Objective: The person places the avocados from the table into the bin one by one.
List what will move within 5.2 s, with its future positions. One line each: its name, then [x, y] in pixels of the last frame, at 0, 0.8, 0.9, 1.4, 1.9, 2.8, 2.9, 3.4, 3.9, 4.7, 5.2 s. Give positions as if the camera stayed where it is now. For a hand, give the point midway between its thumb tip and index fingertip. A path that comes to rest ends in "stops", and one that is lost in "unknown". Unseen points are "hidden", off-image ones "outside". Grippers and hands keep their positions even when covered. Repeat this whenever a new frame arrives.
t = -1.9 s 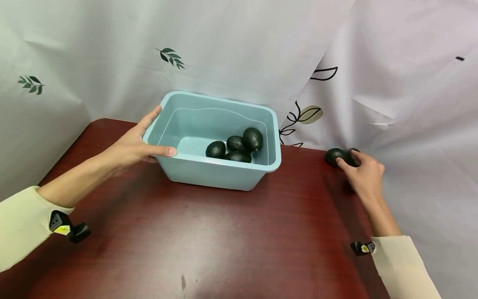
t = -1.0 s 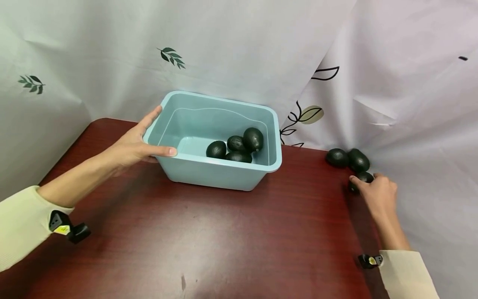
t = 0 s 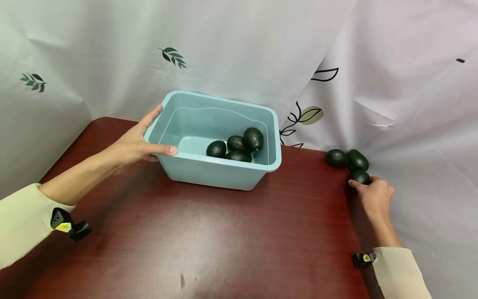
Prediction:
dark green avocado: [359, 179] [369, 170] [368, 168] [364, 157] [357, 147] [343, 131] [342, 130] [330, 120] [313, 114] [293, 106] [279, 102]
right hand: [358, 182] [369, 172] [369, 169] [368, 155] [360, 145] [347, 129] [344, 128] [331, 119] [315, 113] [292, 104] [279, 101]

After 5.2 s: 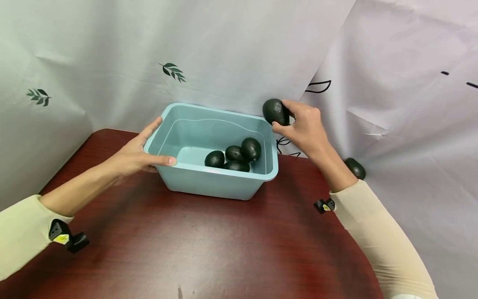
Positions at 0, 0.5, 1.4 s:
dark green avocado: [275, 112] [258, 117] [186, 147]
right hand: [275, 111] [256, 115] [248, 120]

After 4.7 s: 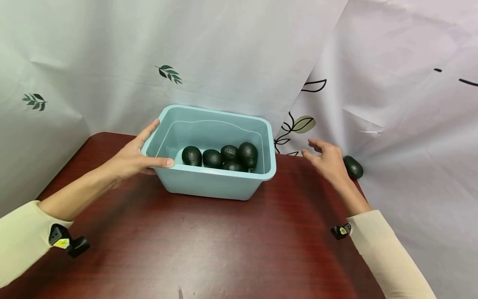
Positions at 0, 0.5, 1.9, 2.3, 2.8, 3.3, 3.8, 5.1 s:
dark green avocado: hidden hidden [331, 165] [331, 165] [330, 163] [327, 163] [331, 159] [318, 139]
right hand: [305, 145] [315, 148] [332, 159] [335, 162] [333, 163] [329, 163] [332, 159] [320, 139]

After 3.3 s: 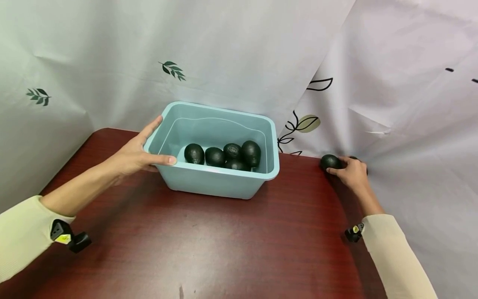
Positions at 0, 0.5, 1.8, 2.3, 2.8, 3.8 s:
dark green avocado: [331, 164] [335, 160] [323, 139] [315, 134] [310, 130] [296, 119]
right hand: [333, 164] [336, 160] [324, 139] [317, 134] [312, 130] [297, 119]

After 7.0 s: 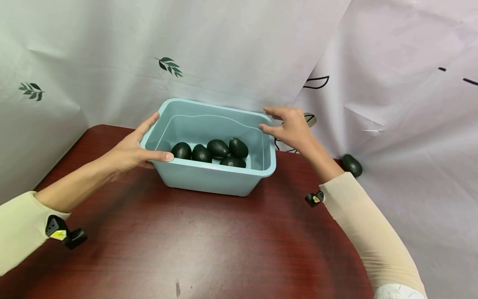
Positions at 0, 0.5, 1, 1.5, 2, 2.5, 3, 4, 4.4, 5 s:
right hand: [259, 117] [271, 120] [286, 123] [300, 127] [313, 133] [320, 138] [327, 141] [341, 147] [347, 149] [356, 156]

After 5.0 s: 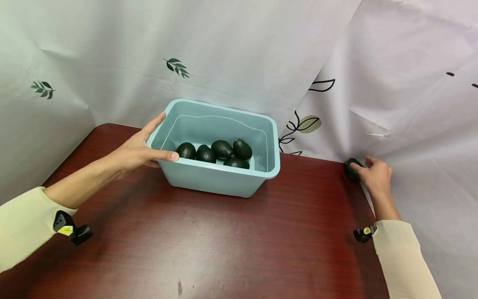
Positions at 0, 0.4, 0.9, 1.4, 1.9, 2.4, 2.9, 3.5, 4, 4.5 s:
dark green avocado: [353, 169] [355, 168] [354, 168] [353, 168] [354, 163] [350, 153] [342, 143] [323, 129] [303, 124] [285, 121]
right hand: [361, 160] [362, 167] [357, 172] [357, 171] [359, 167] [353, 155] [344, 144] [323, 131] [303, 126] [285, 123]

